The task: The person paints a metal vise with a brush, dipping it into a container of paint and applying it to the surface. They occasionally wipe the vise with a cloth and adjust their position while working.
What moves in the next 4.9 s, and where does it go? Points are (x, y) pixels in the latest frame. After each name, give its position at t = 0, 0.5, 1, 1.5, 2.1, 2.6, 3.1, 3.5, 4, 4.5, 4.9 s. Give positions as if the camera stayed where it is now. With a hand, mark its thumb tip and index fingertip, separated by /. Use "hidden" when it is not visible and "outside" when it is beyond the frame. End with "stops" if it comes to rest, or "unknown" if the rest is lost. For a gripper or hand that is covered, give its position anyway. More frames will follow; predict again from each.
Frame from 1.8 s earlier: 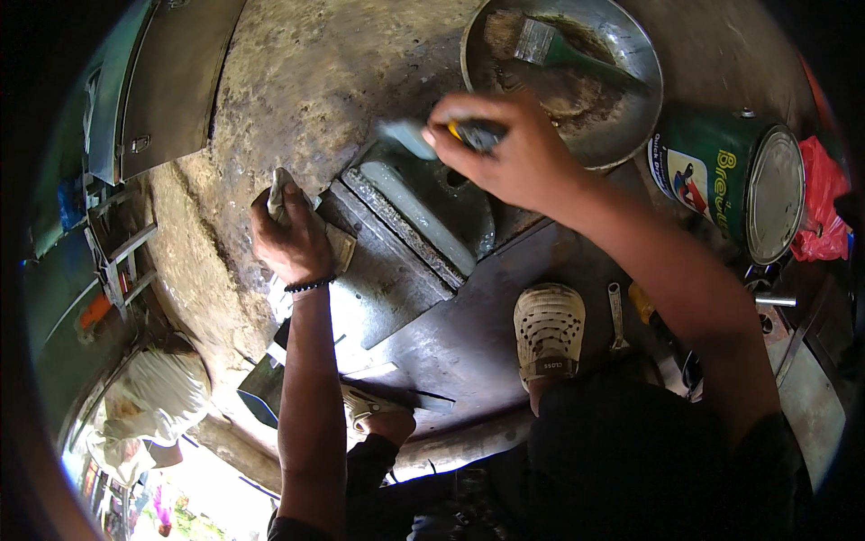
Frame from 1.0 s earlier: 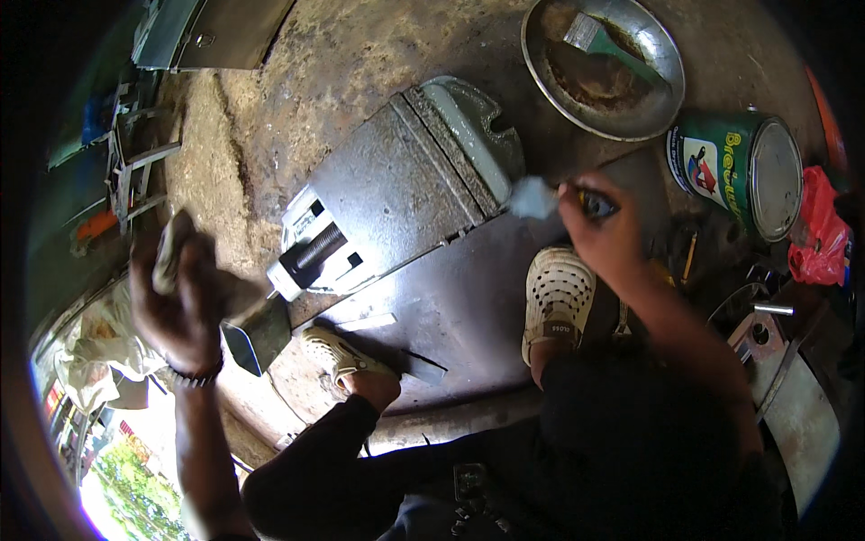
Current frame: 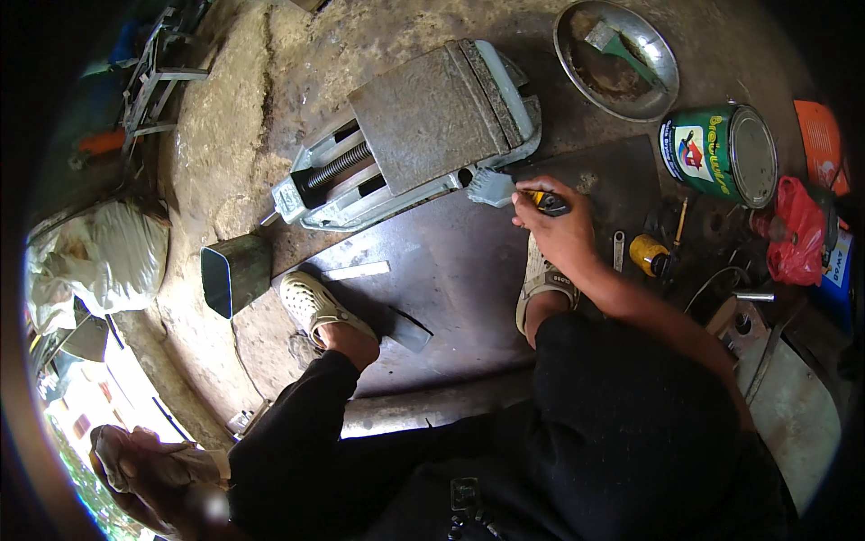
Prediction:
yellow-handled paintbrush: (515, 193) (571, 137) (532, 189) (516, 205) (520, 222) (313, 119) (409, 298) (425, 293) (407, 294) (449, 273) (461, 231)
stained off-white rag: (160, 463) (170, 467) (176, 468) (187, 475) (281, 527) (222, 476) (194, 469) (202, 464) (218, 483) (229, 493) (236, 495)
left hand: (115, 448)/(113, 422) (117, 451)/(122, 432) (133, 455)/(116, 426) (157, 456)/(151, 438) (306, 523)/(258, 486) (238, 477)/(205, 440) (204, 474)/(165, 438) (206, 462)/(169, 416) (226, 476)/(193, 441) (241, 489)/(204, 452) (249, 493)/(209, 454)
right hand: (515, 197)/(515, 192) (563, 137)/(570, 129) (527, 193)/(537, 191) (515, 209)/(522, 204) (533, 223)/(529, 216) (337, 40)/(342, 62) (440, 305)/(424, 290) (448, 302)/(440, 285) (429, 304)/(411, 297) (445, 284)/(447, 287) (455, 240)/(452, 244)

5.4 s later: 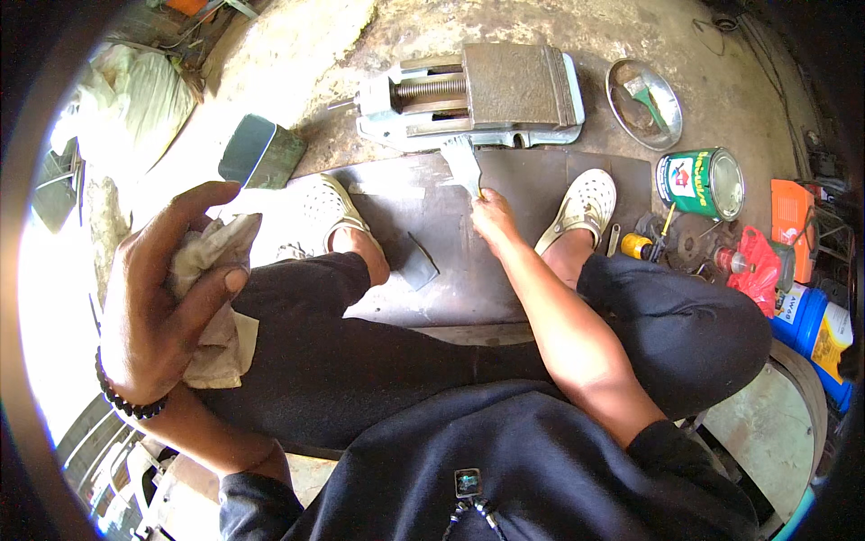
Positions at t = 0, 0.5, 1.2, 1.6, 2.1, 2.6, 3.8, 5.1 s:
yellow-handled paintbrush: (473, 185) (526, 170) (547, 171) (545, 169) (497, 167) (485, 186) (547, 164) (552, 165)
stained off-white rag: (214, 277) (226, 263) (238, 253) (237, 255) (226, 267) (225, 271) (234, 266) (230, 277)
left hand: (242, 281)/(227, 194) (257, 270)/(247, 169) (268, 261)/(261, 160) (271, 263)/(263, 157) (254, 271)/(242, 175) (253, 279)/(240, 182) (266, 273)/(250, 170) (261, 286)/(230, 185)
right hand: (475, 198)/(474, 201) (528, 183)/(523, 182) (549, 180)/(549, 177) (540, 182)/(539, 180) (492, 175)/(487, 177) (488, 197)/(487, 198) (548, 176)/(544, 184) (551, 171)/(549, 180)

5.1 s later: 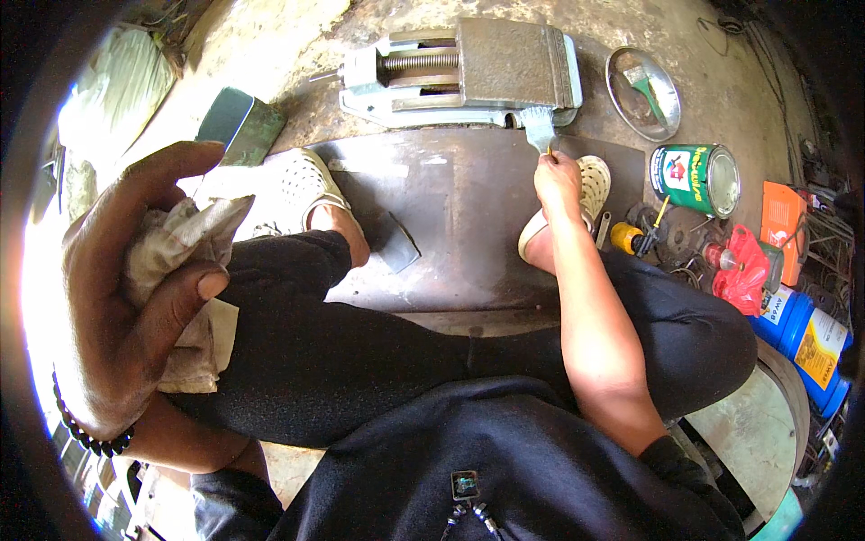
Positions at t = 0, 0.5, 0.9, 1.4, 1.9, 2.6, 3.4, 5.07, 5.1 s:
yellow-handled paintbrush: (545, 147) (530, 160) (533, 157) (528, 142) (458, 146) (485, 142) (455, 148) (534, 138) (534, 138)
stained off-white rag: (186, 275) (186, 275) (178, 281) (167, 281) (167, 287) stops
left hand: (219, 286)/(188, 165) (219, 294)/(190, 159) (213, 296)/(179, 167) (202, 299)/(174, 185) (198, 300)/(174, 195) (194, 304)/(169, 194) (192, 295)/(166, 178) (181, 285)/(154, 182) (181, 287)/(154, 182)
right hand: (544, 154)/(541, 163) (532, 172)/(534, 176) (536, 164)/(527, 170) (531, 148)/(523, 150) (461, 155)/(456, 156) (481, 146)/(474, 152) (455, 154)/(449, 165) (528, 150)/(526, 148) (528, 148)/(526, 146)

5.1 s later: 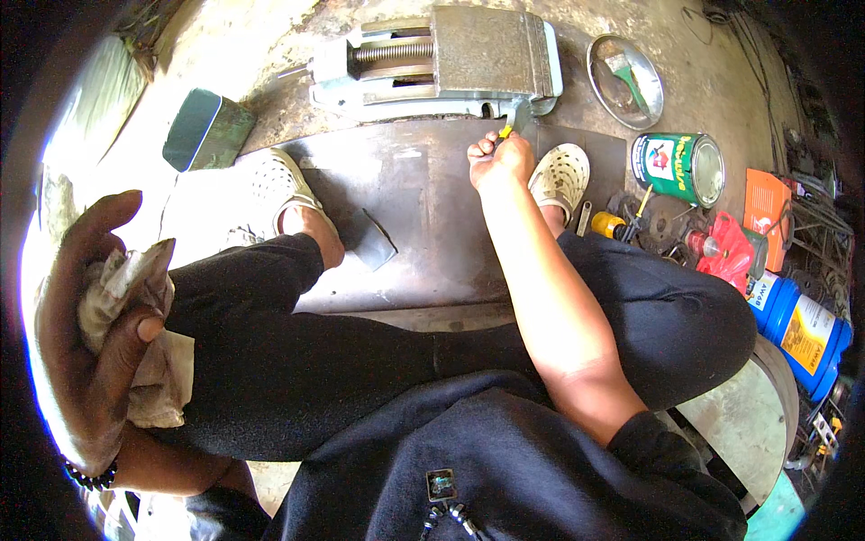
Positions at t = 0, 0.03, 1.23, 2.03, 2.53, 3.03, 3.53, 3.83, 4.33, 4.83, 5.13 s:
yellow-handled paintbrush: (512, 124) (512, 124) (510, 134) (502, 134) (463, 143) (512, 133) (531, 142) (526, 131) stops
left hand: (147, 314)/(113, 203) (148, 315)/(113, 203) (148, 314)/(109, 206) (168, 321)/(126, 207) (157, 320)/(125, 211) (158, 307)/(119, 190) (159, 299)/(116, 183) (158, 304)/(124, 195) (153, 312)/(119, 197) (156, 306)/(110, 183) (158, 306)/(130, 191)
right hand: (506, 136)/(504, 134) (506, 135)/(504, 133) (505, 148)/(500, 149) (502, 145)/(492, 148) (472, 153)/(463, 150) (517, 141)/(506, 143) (530, 153)/(521, 156) (529, 140)/(517, 145) stops

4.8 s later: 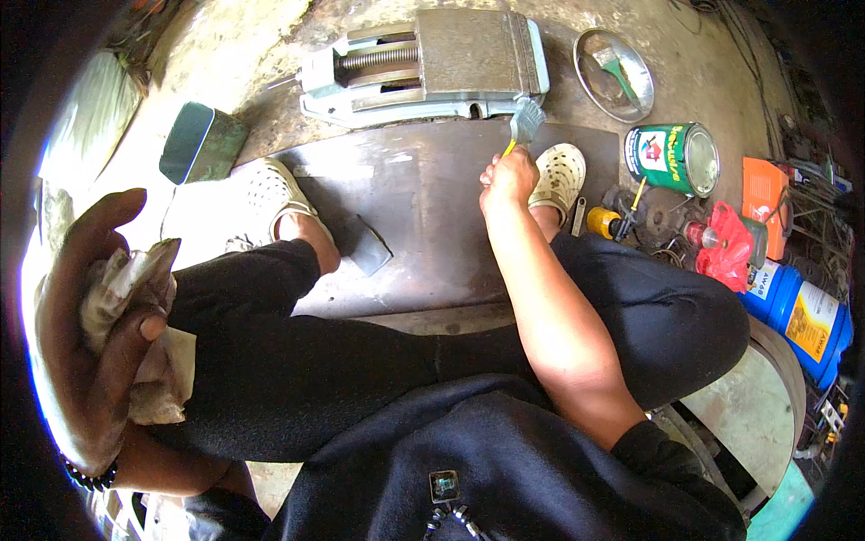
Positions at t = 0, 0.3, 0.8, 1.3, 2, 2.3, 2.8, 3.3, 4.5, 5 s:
stained off-white rag: (138, 315) (138, 311) (137, 297) (140, 296) (151, 286) (153, 287) (148, 281) (149, 283) (151, 299) (151, 301)
left hand: (150, 313)/(106, 200) (151, 313)/(125, 207) (153, 295)/(130, 193) (163, 273)/(146, 187) (183, 248)/(172, 163) (189, 253)/(174, 164) (173, 259)/(170, 171) (177, 258)/(167, 167) (179, 279)/(160, 175) (173, 297)/(156, 184)

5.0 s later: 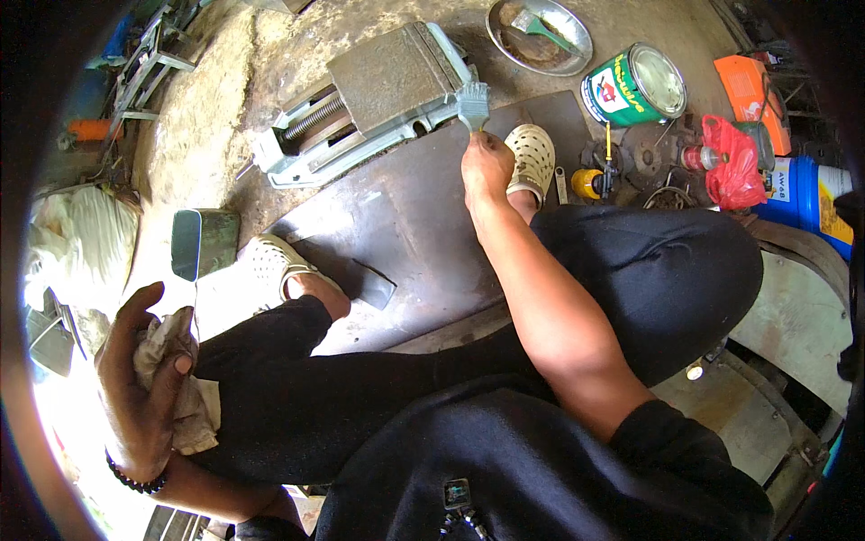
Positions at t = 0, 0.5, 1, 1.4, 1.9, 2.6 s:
yellow-handled paintbrush: (476, 124) (478, 121) (483, 136) (482, 129) (481, 129) (592, 35)
stained off-white rag: (173, 372) (173, 373) (174, 373) (173, 384) (175, 390) (172, 376)
left hand: (185, 366)/(157, 295) (184, 371)/(160, 294) (194, 379)/(156, 299) (191, 388)/(152, 309) (195, 391)/(155, 317) (194, 387)/(153, 299)
right hand: (477, 135)/(469, 141) (481, 131)/(472, 142) (486, 133)/(481, 151) (487, 132)/(482, 143) (483, 133)/(478, 147) (600, 53)/(590, 60)

